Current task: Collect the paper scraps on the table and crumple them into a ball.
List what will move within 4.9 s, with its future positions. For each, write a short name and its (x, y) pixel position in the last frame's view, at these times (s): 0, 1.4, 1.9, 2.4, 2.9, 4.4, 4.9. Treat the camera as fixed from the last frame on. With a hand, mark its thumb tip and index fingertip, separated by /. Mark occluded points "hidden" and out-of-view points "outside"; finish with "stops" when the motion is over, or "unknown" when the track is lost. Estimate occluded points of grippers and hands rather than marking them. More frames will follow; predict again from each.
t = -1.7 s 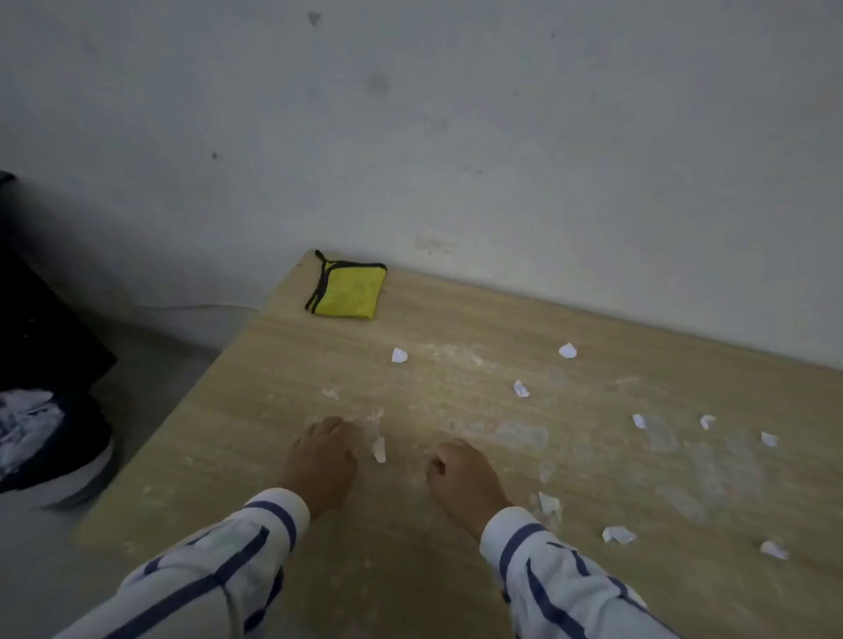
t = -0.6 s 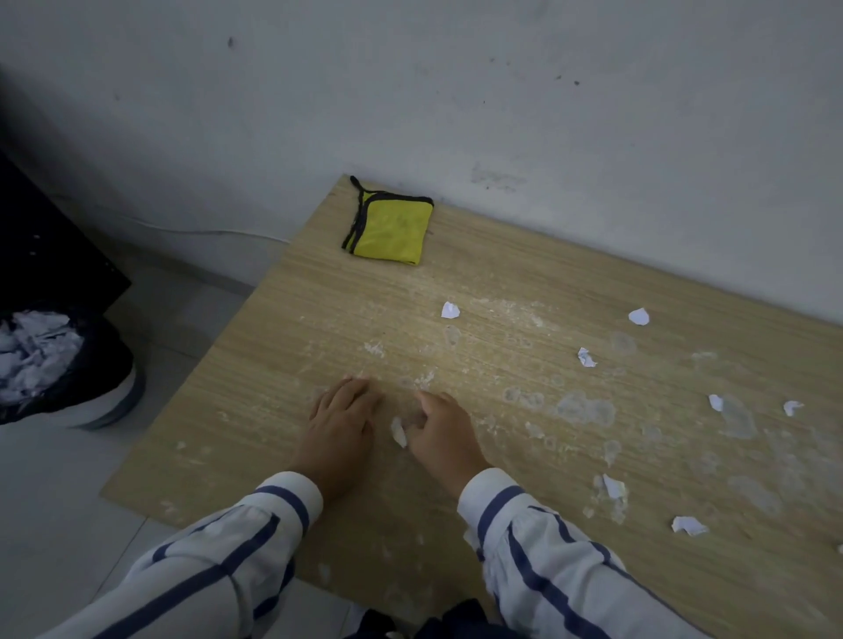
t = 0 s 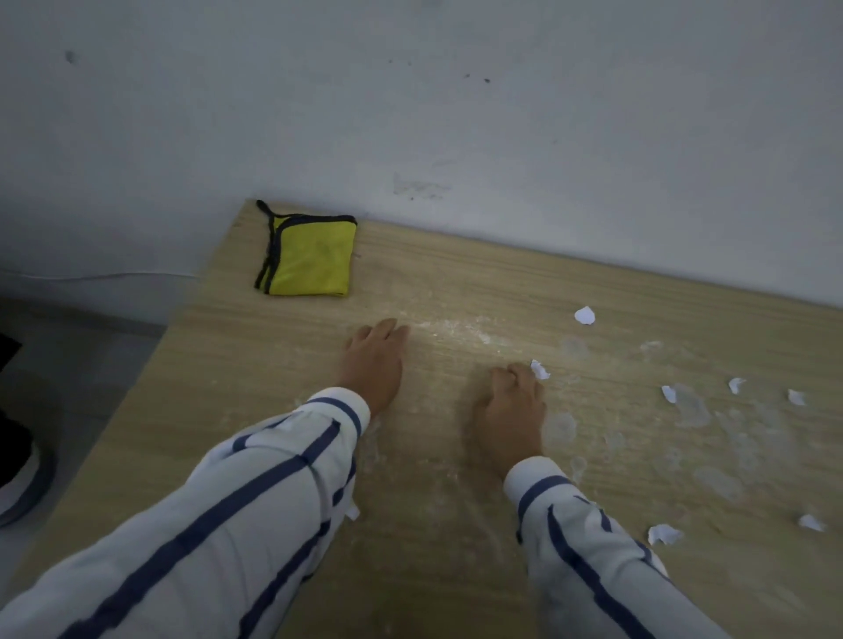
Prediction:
white paper scrap: (664, 534) (664, 534) (664, 534) (664, 534) (637, 538) (361, 493) hidden
left hand: (392, 350)/(404, 324) (332, 494)/(333, 467) (440, 532)/(445, 494) (596, 526)/(588, 498) (594, 510)/(590, 499) (344, 488)/(346, 481) (340, 477)/(345, 459)
right hand: (490, 398)/(492, 373) (357, 499)/(348, 471) (489, 528)/(465, 489) (683, 540)/(665, 517) (664, 538)/(649, 538) (369, 482)/(361, 481) (376, 472)/(369, 475)

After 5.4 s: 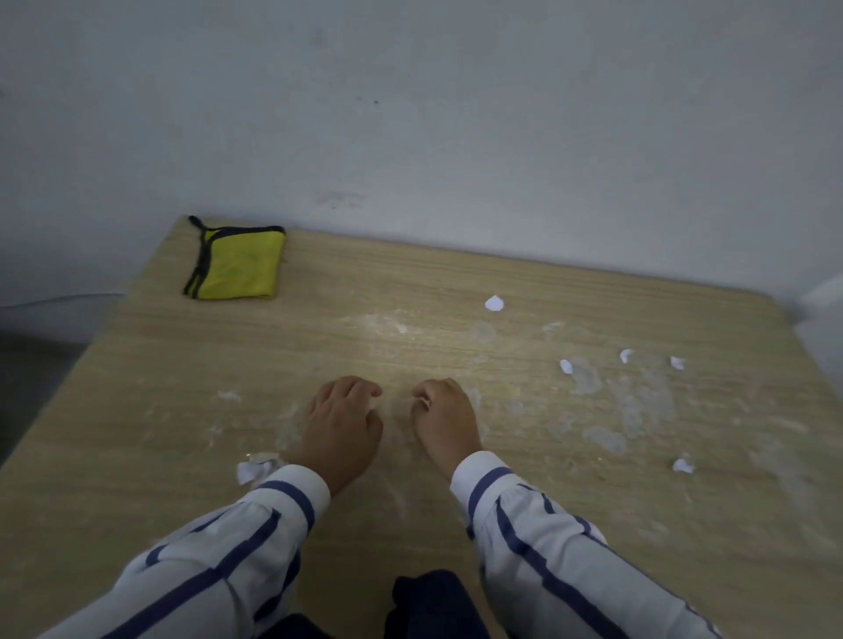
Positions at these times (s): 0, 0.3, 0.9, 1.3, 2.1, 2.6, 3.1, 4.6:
white paper scrap: (494, 303) (494, 303) (493, 301) (467, 320) (397, 369) (270, 450) hidden hidden
white paper scrap: (566, 366) (566, 366) hidden hidden hidden (277, 454) hidden hidden
left hand: (370, 408)/(377, 389) (468, 383)/(471, 367) (494, 321)/(500, 295) (491, 308)/(491, 312) (393, 360)/(395, 365) (254, 442)/(264, 445) (294, 447)/(303, 430) (593, 457)/(560, 415)
right hand: (419, 399)/(411, 396) (535, 377)/(525, 369) (559, 373)/(547, 356) (559, 378)/(546, 378) (428, 386)/(408, 377) (279, 451)/(275, 458) (328, 440)/(320, 438) (675, 465)/(667, 466)

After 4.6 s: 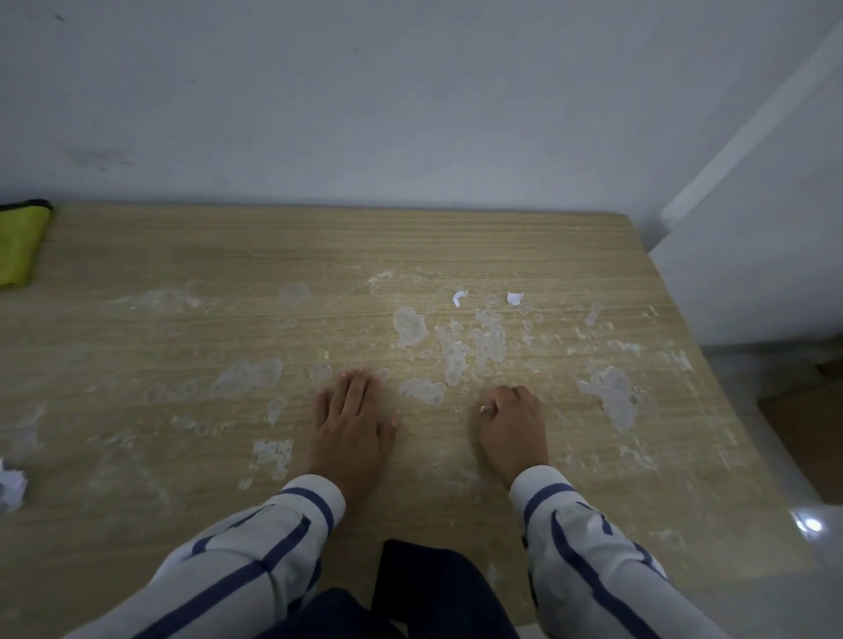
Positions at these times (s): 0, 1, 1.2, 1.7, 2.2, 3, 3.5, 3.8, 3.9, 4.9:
white paper scrap: (458, 298) (430, 328) (386, 355) (184, 390) outside outside hidden hidden hidden hidden
left hand: (393, 414)/(375, 373) (397, 367)/(380, 333) (370, 360)/(367, 333) (166, 398)/(195, 384) outside outside (141, 428)/(159, 396) (287, 406)/(299, 375) (328, 398)/(337, 367) (443, 347)/(425, 317)
right hand: (495, 407)/(491, 410) (437, 324)/(434, 332) (394, 352)/(385, 355) (182, 399)/(179, 397) outside outside/(4, 464) (188, 422)/(186, 404) (326, 395)/(319, 378) (366, 389)/(359, 374) (503, 311)/(499, 286)

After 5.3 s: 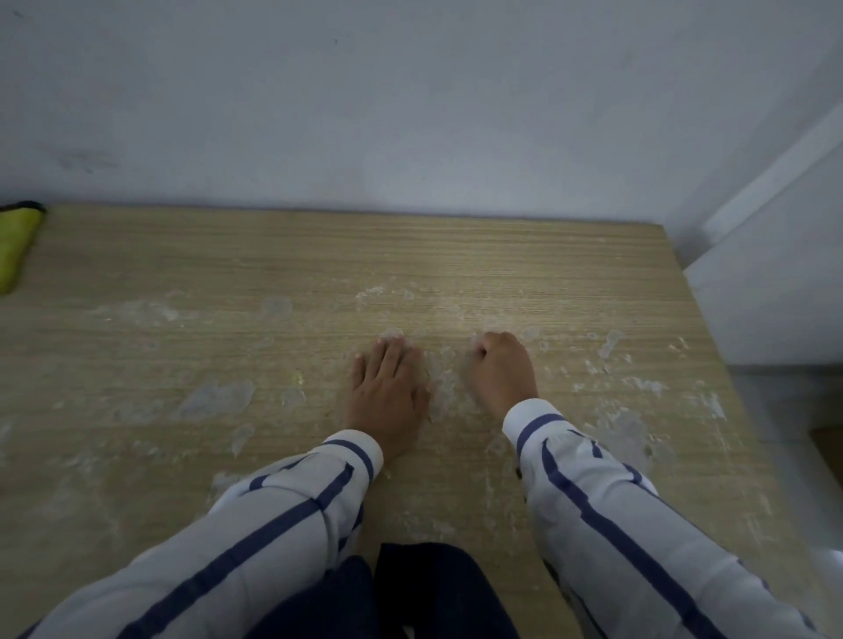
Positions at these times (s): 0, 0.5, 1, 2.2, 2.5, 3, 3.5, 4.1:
left hand: (426, 378)/(413, 340) (324, 395)/(343, 394) outside/(12, 440) outside (20, 542)/(47, 488) (46, 532)/(45, 476) (142, 523)/(144, 454) (159, 509)/(145, 453)
right hand: (483, 348)/(477, 361) (336, 388)/(333, 401) (4, 448)/(12, 446) (40, 481)/(39, 477) (117, 489)/(114, 488) (220, 478)/(221, 468) (209, 483)/(221, 461) (176, 452)/(193, 455)

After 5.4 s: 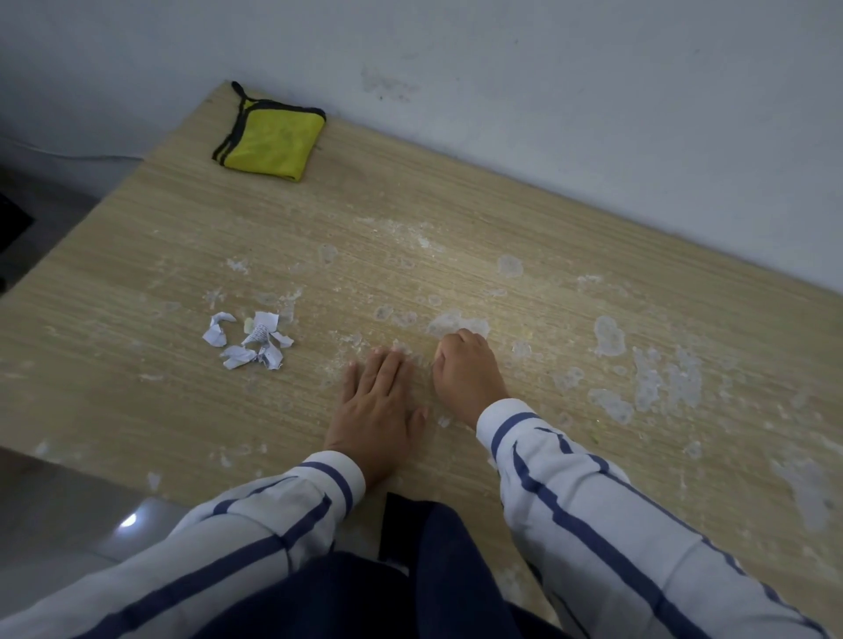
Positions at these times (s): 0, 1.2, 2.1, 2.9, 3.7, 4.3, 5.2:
left hand: (425, 403)/(406, 352) (270, 309)/(284, 313) (247, 324)/(243, 327) (249, 321)/(252, 314) (351, 313)/(341, 278) (364, 302)/(332, 266) (368, 300)/(330, 262)
right hand: (443, 349)/(443, 360) (294, 318)/(294, 311) (265, 320)/(274, 325) (306, 322)/(294, 324) (381, 312)/(375, 312) (369, 271)/(366, 267) (366, 273)/(361, 273)

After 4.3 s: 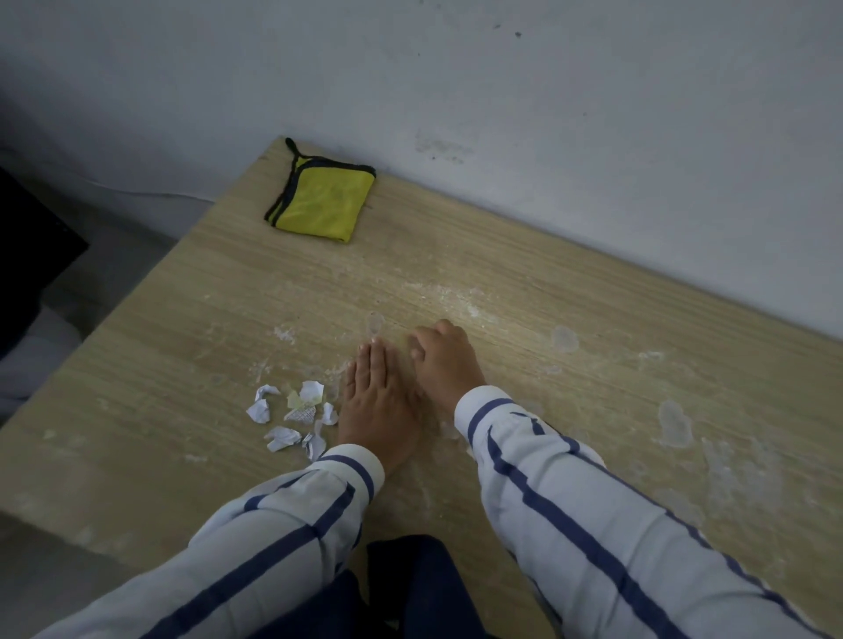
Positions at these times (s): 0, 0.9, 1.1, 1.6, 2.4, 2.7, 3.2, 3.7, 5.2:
left hand: (413, 380)/(381, 339) (417, 378)/(380, 335) (420, 378)/(378, 335) (420, 381)/(379, 335) (413, 373)/(385, 328) (395, 352)/(396, 352) (302, 378)/(307, 382) (277, 414)/(274, 427) (415, 457)/(416, 433)
right hand: (419, 346)/(415, 338) (415, 346)/(409, 343) (420, 345)/(418, 350) (424, 340)/(416, 345) (430, 341)/(422, 346) (419, 353)/(417, 368) (321, 384)/(324, 391) (293, 402)/(302, 408) (428, 445)/(431, 437)

